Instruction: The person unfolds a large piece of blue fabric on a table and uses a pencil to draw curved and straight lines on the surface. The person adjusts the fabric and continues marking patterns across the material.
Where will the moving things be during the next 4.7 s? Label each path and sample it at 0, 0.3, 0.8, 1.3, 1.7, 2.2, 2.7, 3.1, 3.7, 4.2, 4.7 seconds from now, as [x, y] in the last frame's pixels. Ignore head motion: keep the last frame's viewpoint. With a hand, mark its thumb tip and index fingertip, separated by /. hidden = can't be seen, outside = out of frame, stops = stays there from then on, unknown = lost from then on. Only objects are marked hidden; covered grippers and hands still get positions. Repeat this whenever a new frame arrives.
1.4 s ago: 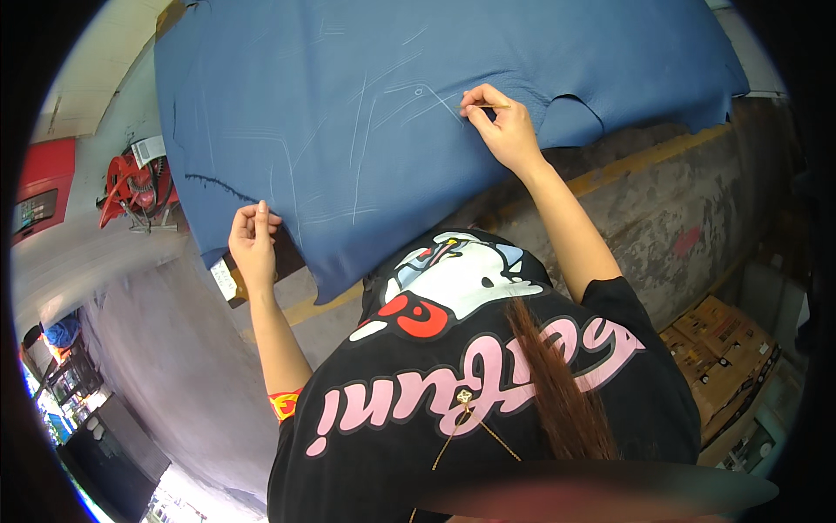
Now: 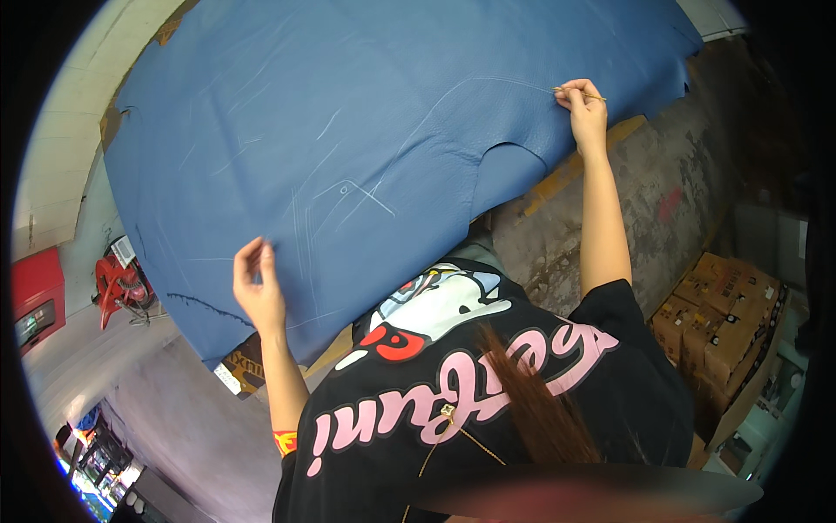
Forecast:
large blue fabric sheet: [418, 105] [418, 105] [413, 86] [401, 85] [436, 72] [460, 77] [467, 69] [473, 77] [472, 78] [470, 73] [461, 74]
thin marking pencil: [580, 94] [508, 98] [508, 95] [504, 81] [560, 69] [596, 142] [617, 127] [613, 131] [620, 103] [615, 118] [634, 96]
left hand: [275, 249]/[271, 239] [514, 225]/[507, 218] [546, 193]/[526, 194] [570, 209]/[560, 205] [574, 219]/[570, 219] [575, 223]/[570, 217] [573, 228]/[567, 226] [583, 234]/[569, 233] [587, 242]/[570, 237] [585, 239]/[570, 236] [551, 240]/[536, 234]
right hand: [563, 88]/[557, 88] [496, 101]/[496, 103] [495, 100]/[495, 103] [492, 86]/[491, 91] [550, 67]/[543, 74] [592, 143]/[589, 143] [610, 128]/[607, 126] [606, 134]/[604, 133] [614, 100]/[612, 99] [609, 115]/[607, 114] [630, 92]/[626, 93]

